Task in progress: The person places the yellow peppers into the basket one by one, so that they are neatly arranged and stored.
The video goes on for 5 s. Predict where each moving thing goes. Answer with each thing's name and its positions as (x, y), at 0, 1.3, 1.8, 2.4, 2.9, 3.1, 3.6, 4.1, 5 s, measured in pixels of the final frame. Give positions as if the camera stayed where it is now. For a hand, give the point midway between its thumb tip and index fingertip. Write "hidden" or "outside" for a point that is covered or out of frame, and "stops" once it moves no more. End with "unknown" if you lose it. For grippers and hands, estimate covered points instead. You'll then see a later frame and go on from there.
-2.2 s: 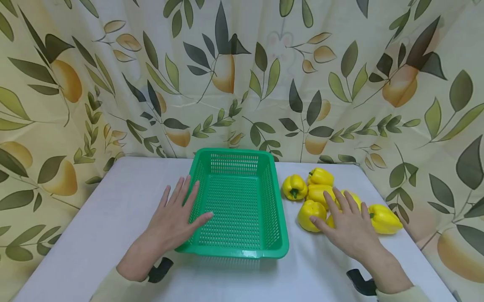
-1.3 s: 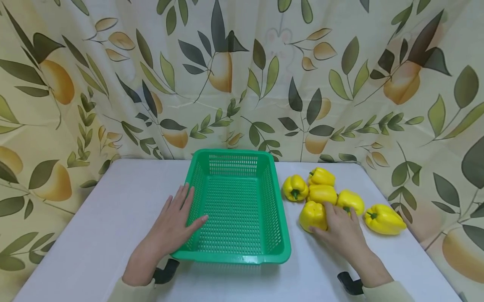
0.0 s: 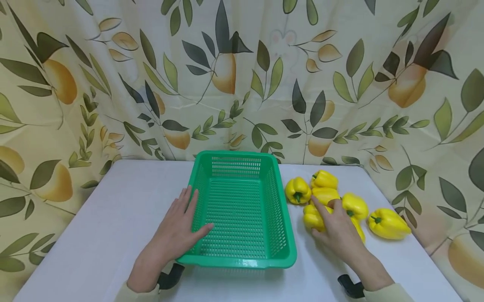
yellow bell pepper: (315, 217) (308, 219) (310, 214) (309, 202) (305, 192) (301, 189) (282, 181) (264, 178) (240, 176)
left hand: (213, 207) (212, 206) (212, 207) (211, 207) (208, 205) (206, 205) (199, 204) stops
right hand: (321, 213) (311, 216) (311, 215) (311, 202) (307, 191) (303, 187) (284, 178) (266, 175) (243, 171)

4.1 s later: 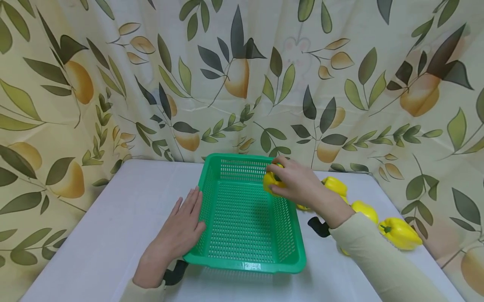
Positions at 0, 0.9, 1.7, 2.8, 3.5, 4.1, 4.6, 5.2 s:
yellow bell pepper: (275, 182) (250, 179) (243, 180) stops
right hand: (277, 179) (252, 175) (244, 175) (244, 171) (269, 167) (285, 171) (306, 176) (306, 196)

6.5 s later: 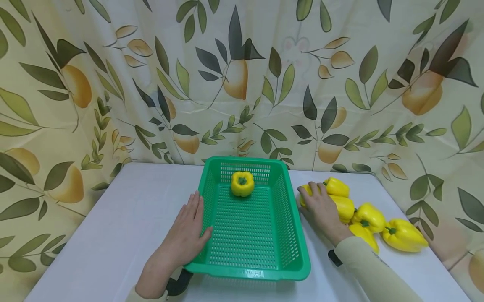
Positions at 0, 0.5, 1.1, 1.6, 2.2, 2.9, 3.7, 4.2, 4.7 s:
yellow bell pepper: (309, 195) (307, 195) (305, 194) (305, 194) (307, 190) (310, 179) (296, 170) (285, 170) (275, 171)
right hand: (308, 198) (308, 197) (309, 191) (309, 191) (310, 189) (313, 179) (299, 168) (287, 169) (279, 170)

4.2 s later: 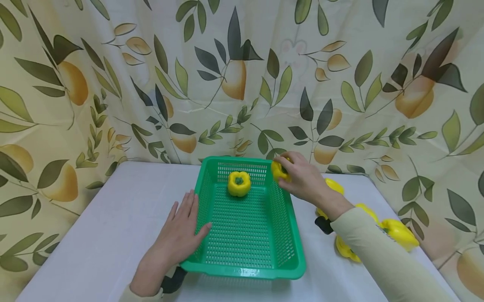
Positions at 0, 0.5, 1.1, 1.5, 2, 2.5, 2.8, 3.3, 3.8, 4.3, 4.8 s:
yellow bell pepper: (282, 169) (273, 171) (267, 174) (265, 177) (263, 181) (263, 182) stops
right hand: (284, 170) (276, 170) (270, 174) (267, 175) (264, 177) (264, 178) (263, 179) (260, 180) (267, 175) (277, 172) (293, 171)

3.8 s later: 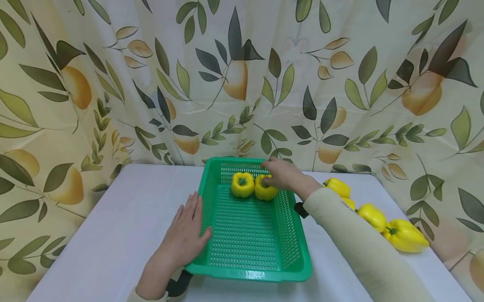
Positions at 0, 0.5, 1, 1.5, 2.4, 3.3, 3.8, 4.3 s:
yellow bell pepper: (338, 188) (338, 188) (338, 188) hidden hidden (330, 190) (328, 190) (321, 187)
right hand: (270, 175) (280, 173) (297, 171) (312, 178) (324, 184) (332, 191) (330, 192) (325, 185)

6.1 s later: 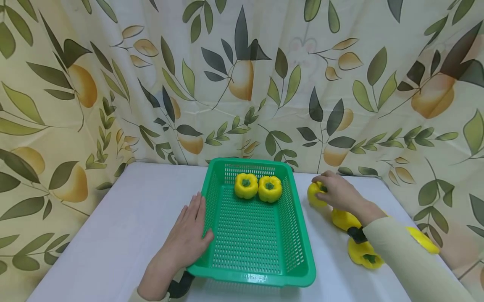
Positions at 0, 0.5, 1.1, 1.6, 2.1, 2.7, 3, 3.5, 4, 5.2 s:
yellow bell pepper: (318, 195) (318, 187) (309, 177) (292, 176) (272, 184) (259, 191) (253, 196) (247, 203) stops
right hand: (322, 190) (322, 183) (314, 174) (296, 173) (276, 182) (263, 190) (256, 195) (250, 201) (246, 208) (277, 186)

